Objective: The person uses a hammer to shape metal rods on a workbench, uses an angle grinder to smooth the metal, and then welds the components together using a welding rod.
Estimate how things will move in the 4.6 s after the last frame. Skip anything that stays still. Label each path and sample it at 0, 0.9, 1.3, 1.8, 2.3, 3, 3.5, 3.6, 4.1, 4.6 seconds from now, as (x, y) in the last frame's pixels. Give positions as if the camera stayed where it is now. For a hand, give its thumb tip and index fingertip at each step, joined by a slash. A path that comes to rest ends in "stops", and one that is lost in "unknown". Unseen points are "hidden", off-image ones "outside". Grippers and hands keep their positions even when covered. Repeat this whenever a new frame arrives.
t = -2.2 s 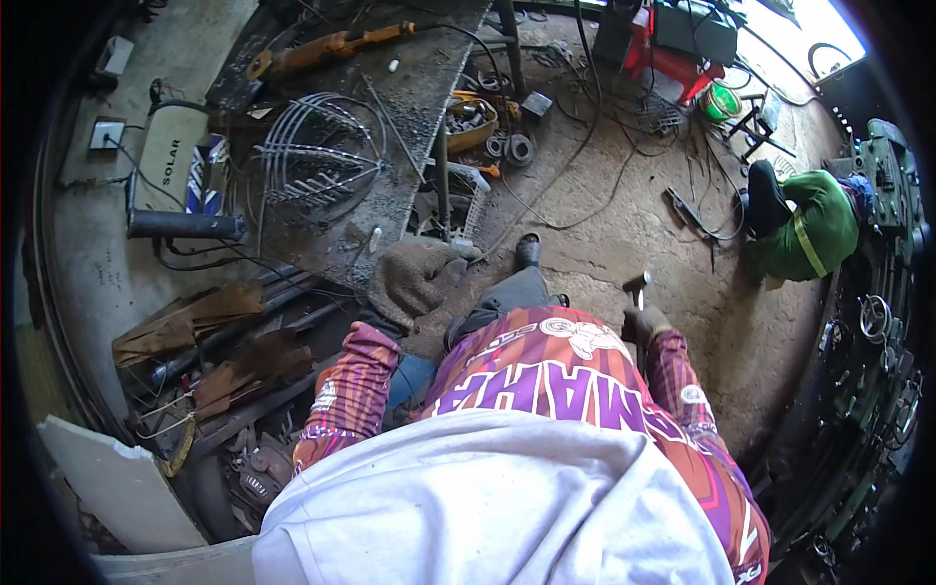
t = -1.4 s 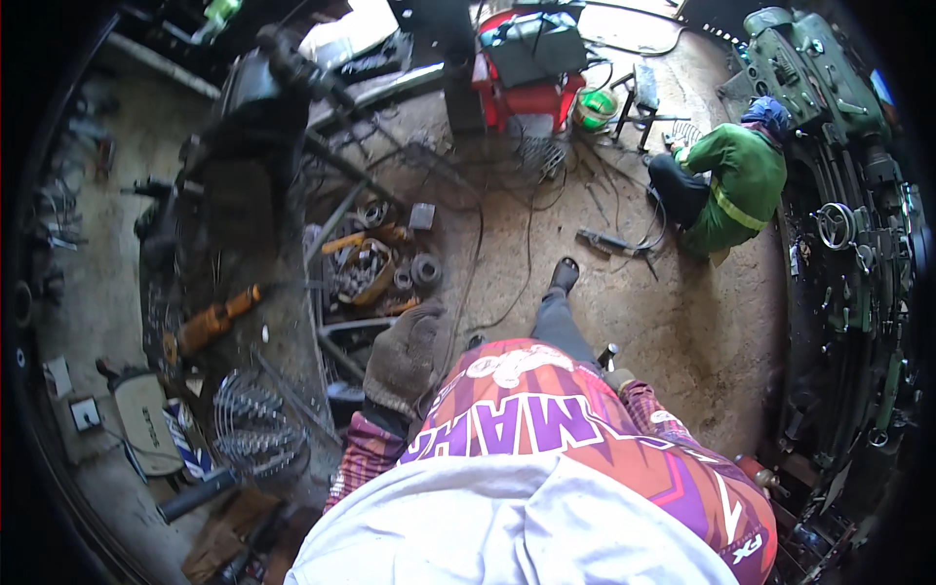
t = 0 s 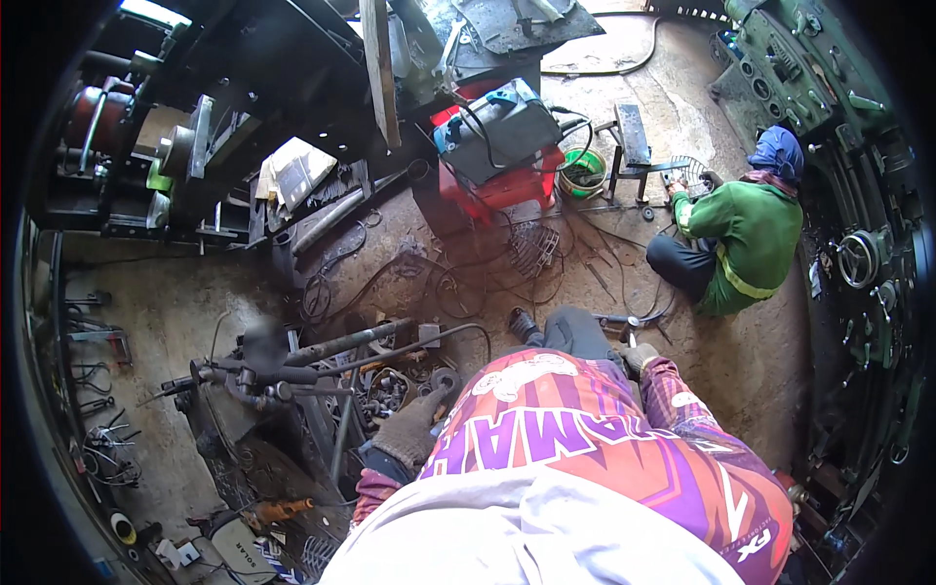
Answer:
metal-handled hammer: (632, 333) hidden hidden (420, 483) (338, 518) stops
long thin metal rod: (351, 560) (351, 560) (351, 560) (351, 560) (345, 544) outside outside outside (306, 558) hidden
T-shaped steel chipping tool: hidden hidden hidden hidden (321, 584) (321, 584) (321, 584) (321, 584) (321, 584) (315, 562)
left hand: (456, 430)/(448, 386) (540, 474)/(511, 454) (563, 517)/(532, 506) (419, 571)/(404, 568) (385, 561)/(384, 559) outside outside outside (305, 566)/(292, 564) (325, 568)/(320, 566)
right hand: (618, 352)/(625, 359) (623, 263)/(624, 263) (560, 299)/(563, 293) (443, 489)/(441, 476) (358, 519)/(353, 507) (352, 515)/(340, 497) (356, 522)/(345, 506) (355, 521)/(344, 504) (352, 522)/(337, 504) (351, 520)/(335, 501)

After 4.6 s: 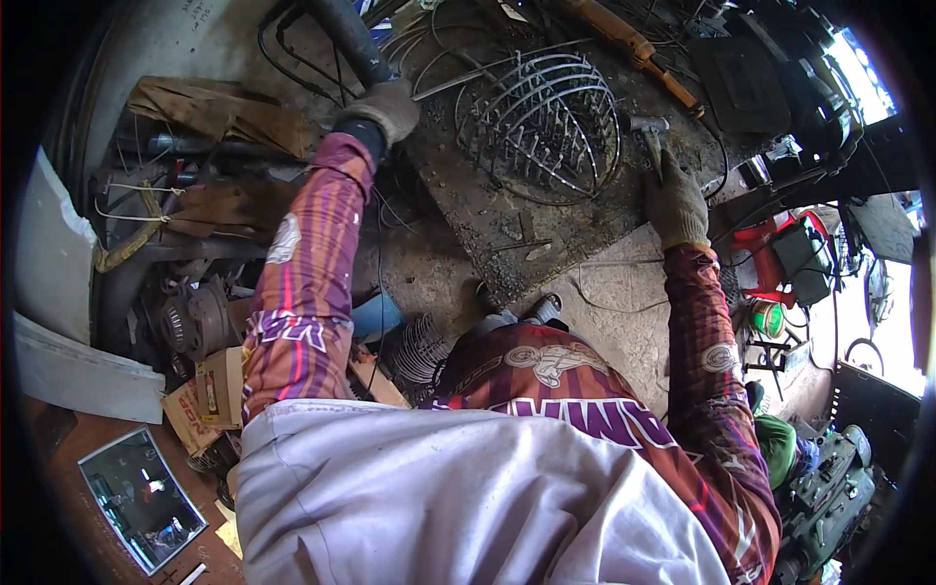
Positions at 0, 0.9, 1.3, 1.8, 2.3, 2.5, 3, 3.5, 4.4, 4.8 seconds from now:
metal-handled hammer: (655, 152) (664, 182) stops
T-shaped steel chipping tool: (458, 79) (499, 263) (481, 206) (416, 188) (408, 178) (407, 174) (425, 177) (435, 170) (438, 168) (442, 172)
left hand: (399, 99)/(388, 92) (436, 258)/(449, 229) (428, 213)/(419, 148) (397, 258)/(402, 228) (354, 217)/(368, 195) (350, 216)/(364, 195) (371, 222)/(386, 204) (388, 210)/(403, 194) (400, 192)/(405, 178) (392, 196)/(398, 176)
right hand: (650, 171)/(665, 148) (547, 280)/(549, 195) (492, 267)/(494, 281) (415, 293)/(406, 252) (502, 278)/(509, 252) (501, 275)/(508, 252) (497, 271)/(507, 246) (496, 269)/(506, 244) (542, 185)/(555, 148) (549, 189)/(560, 159)

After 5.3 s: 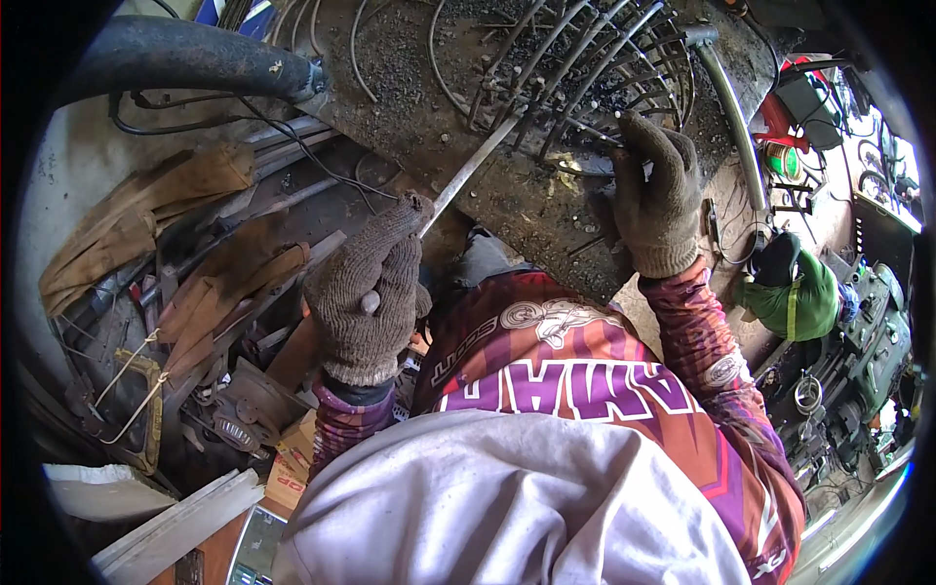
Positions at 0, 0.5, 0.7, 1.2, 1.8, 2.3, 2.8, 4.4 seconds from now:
T-shaped steel chipping tool: (456, 184) (473, 195) (418, 230) (376, 199) (412, 183) (455, 168) (464, 179) (453, 179)
left hand: (407, 242)/(403, 213) (433, 274)/(431, 240) (356, 293)/(352, 257) (310, 245)/(306, 215) (354, 237)/(357, 201) (425, 255)/(428, 212) (474, 283)/(483, 239) (456, 278)/(470, 252)
right hand: (621, 153)/(623, 119) (622, 149)/(624, 115) (628, 152)/(632, 116) (604, 247)/(598, 230) (597, 243)/(596, 216) (615, 178)/(662, 126) (613, 179)/(655, 124) (624, 177)/(658, 131)

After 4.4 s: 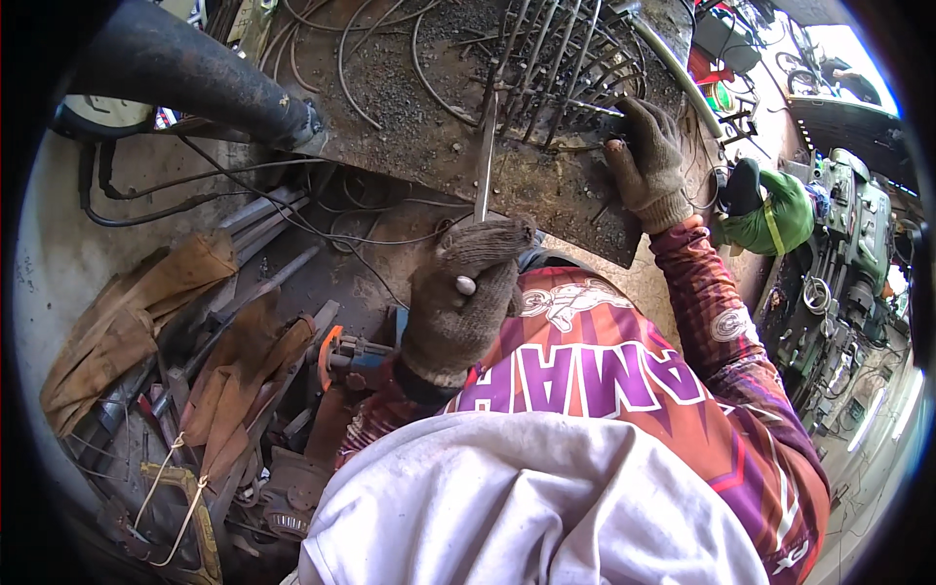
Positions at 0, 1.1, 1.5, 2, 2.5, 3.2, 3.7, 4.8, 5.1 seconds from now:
T-shaped steel chipping tool: (484, 175) (489, 180) (438, 225) (461, 220) (471, 233) (502, 232) (532, 215) (533, 192) (535, 192)
left hand: (511, 267)/(520, 236) (521, 275)/(529, 251) (443, 337)/(453, 314) (453, 339)/(466, 317) (454, 353)/(472, 329) (496, 354)/(519, 335) (556, 332)/(573, 305) (570, 287)/(580, 263) (568, 286)/(580, 260)

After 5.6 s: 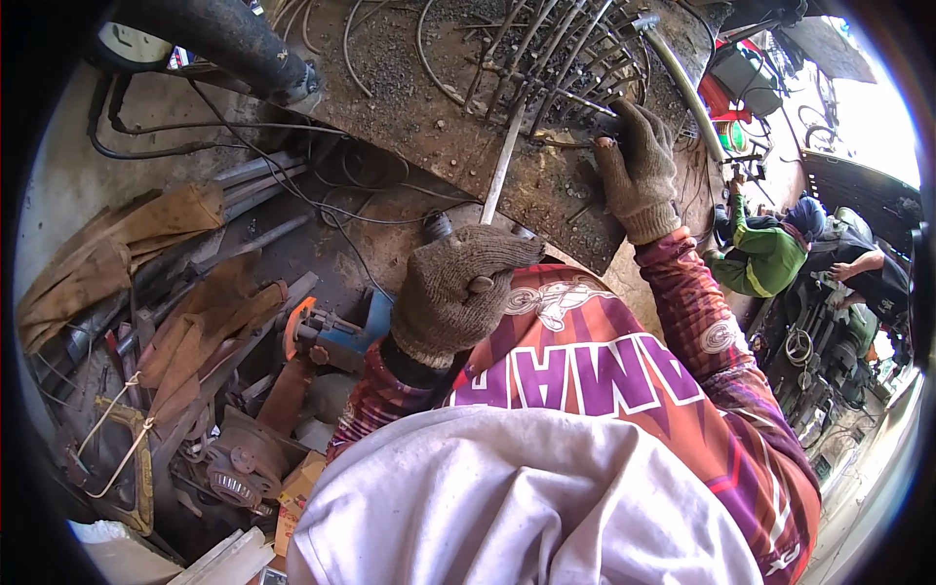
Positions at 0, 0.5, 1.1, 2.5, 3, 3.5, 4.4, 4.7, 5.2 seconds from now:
T-shaped steel chipping tool: (500, 173) (496, 170) (492, 168) (507, 206) (463, 231) (526, 202) (541, 182) (536, 180) (527, 177)
left hand: (501, 268)/(525, 246) (493, 262)/(515, 250) (484, 264)/(510, 249) (514, 315)/(539, 298) (436, 346)/(464, 329) (532, 321)/(556, 301) (558, 272)/(577, 254) (549, 270)/(566, 253) (533, 267)/(552, 252)

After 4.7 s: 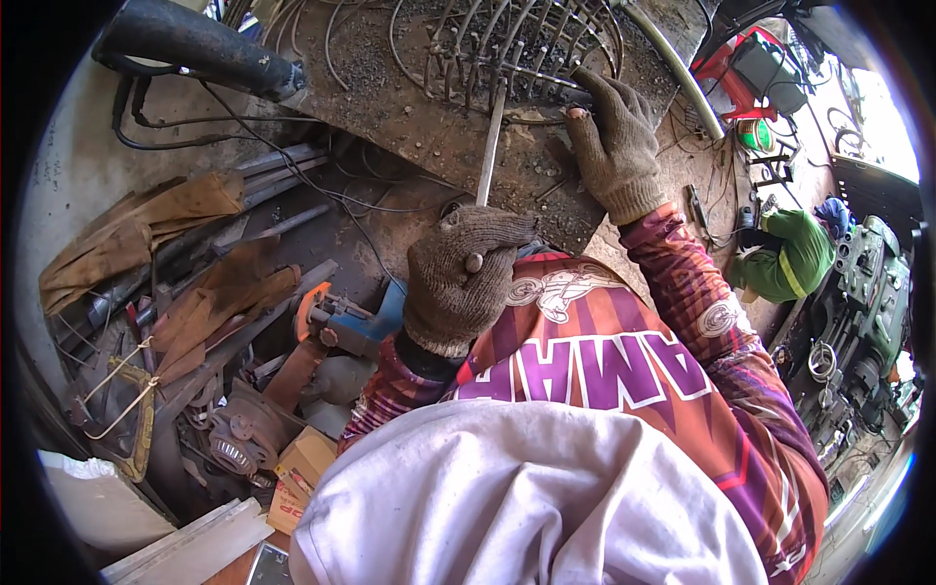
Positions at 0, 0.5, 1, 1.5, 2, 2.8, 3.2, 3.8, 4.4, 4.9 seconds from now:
left hand: (507, 246)/(522, 228) (491, 242)/(509, 226) (478, 243)/(500, 226) (540, 247)/(556, 231) (547, 256)/(569, 235) (528, 239)/(542, 219) (522, 242)/(540, 223) (499, 232)/(516, 211) (475, 231)/(508, 214) (477, 227)/(508, 212)

